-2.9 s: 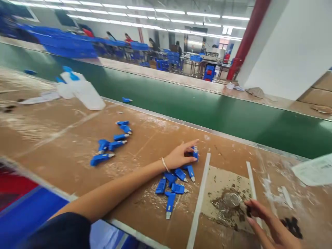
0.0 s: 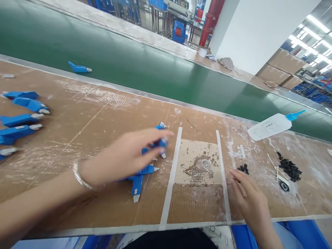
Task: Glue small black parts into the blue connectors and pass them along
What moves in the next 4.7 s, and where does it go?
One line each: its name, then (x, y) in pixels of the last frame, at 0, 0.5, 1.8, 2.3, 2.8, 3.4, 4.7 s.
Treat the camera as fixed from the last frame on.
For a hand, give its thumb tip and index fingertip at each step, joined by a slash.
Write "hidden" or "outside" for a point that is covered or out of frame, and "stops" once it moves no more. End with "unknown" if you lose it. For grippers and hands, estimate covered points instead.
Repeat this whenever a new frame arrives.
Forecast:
blue connector: (158, 145) (62, 126) stops
blue connector: (79, 68) (79, 68) hidden (164, 110) (168, 126) (188, 191) (185, 191)
blue connector: (161, 127) (160, 128) (161, 143) stops
small black part: hidden (235, 175) hidden (232, 178) (222, 172) (208, 164) hidden
left hand: (159, 150)/(168, 140) (155, 128)/(156, 119) (125, 78)/(120, 74) (169, 107)/(166, 109) (173, 126)/(171, 126) (192, 200)/(192, 186) (190, 194)/(185, 187)
right hand: (232, 183)/(227, 175) (236, 175)/(231, 174) unknown

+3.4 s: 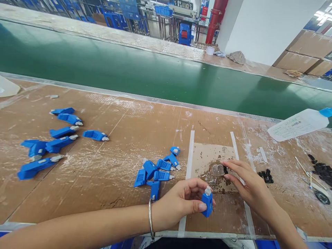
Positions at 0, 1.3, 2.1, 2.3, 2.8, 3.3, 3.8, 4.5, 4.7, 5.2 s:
blue connector: (207, 202) (200, 199) (122, 151) (106, 141) stops
blue connector: (175, 150) (175, 150) (175, 150) (175, 150) (177, 149) (199, 221) (198, 219) (198, 215) (198, 216) (194, 212)
small black part: hidden (267, 190) (267, 190) (267, 190) (265, 199) (231, 178) (223, 170) (224, 188) (210, 211) hidden
left hand: (211, 210)/(209, 194) (208, 204)/(203, 194) (143, 127)/(140, 124) (172, 144)/(173, 139) (180, 156)/(181, 149) (203, 234)/(207, 218) (202, 232)/(205, 216) (201, 225)/(207, 210) (200, 226)/(206, 215) (198, 218)/(202, 215)
right hand: (230, 174)/(222, 163) (212, 214)/(205, 196) (277, 206)/(263, 194) (278, 206)/(262, 197) (266, 203)/(260, 195) (236, 183)/(233, 170) (228, 173)/(222, 161) (229, 193)/(228, 178) (215, 216)/(217, 200) (207, 227)/(197, 210)

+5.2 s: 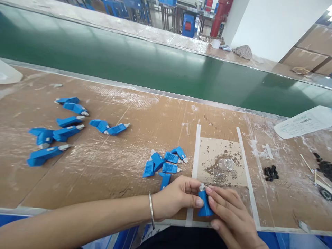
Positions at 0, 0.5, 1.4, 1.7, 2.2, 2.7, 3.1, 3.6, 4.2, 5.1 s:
blue connector: (204, 202) (201, 191) (111, 130) stops
blue connector: (179, 154) (179, 154) (182, 155) (188, 169) (204, 202) (197, 191) (202, 195) (205, 202) (199, 203) (121, 128)
small black part: hidden hidden (268, 171) (255, 168) (233, 165) (232, 164) (251, 186) (218, 204) hidden hidden
left hand: (209, 207)/(210, 205) (200, 192)/(203, 182) (185, 156)/(187, 156) (196, 161)/(193, 164) (212, 202)/(204, 193) (211, 205)/(210, 195) (209, 201)/(214, 188) (208, 203)/(212, 194) (206, 204)/(210, 198) (172, 151)/(170, 148)
right hand: (215, 216)/(207, 200) (273, 186)/(267, 177) (272, 174)/(269, 168) (258, 172)/(255, 164) (237, 168)/(231, 156) (235, 166)/(228, 156) (253, 189)/(255, 173) (222, 212)/(226, 202) (208, 232)/(202, 204) (268, 171)/(264, 166)

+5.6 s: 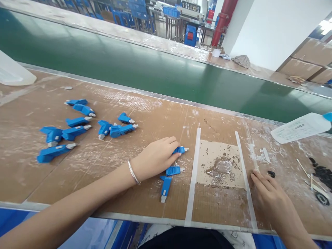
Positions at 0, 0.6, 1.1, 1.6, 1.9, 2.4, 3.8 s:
blue connector: (179, 150) (220, 211) (212, 191) (210, 191) (208, 185) (207, 184) (212, 203)
small black part: (263, 180) (259, 183) (253, 178) (235, 167) (230, 166) (232, 165) hidden
left hand: (180, 152)/(178, 153) (222, 215)/(217, 213) (212, 192)/(210, 194) (212, 191)/(210, 195) (210, 185)/(209, 190) (210, 185)/(211, 190) (216, 207)/(217, 207)
right hand: (262, 190)/(248, 178) (259, 187)/(251, 176) (255, 183)/(251, 173) (238, 171)/(235, 160) (234, 169)/(231, 156) (235, 169)/(234, 156) (218, 224)/(216, 200)

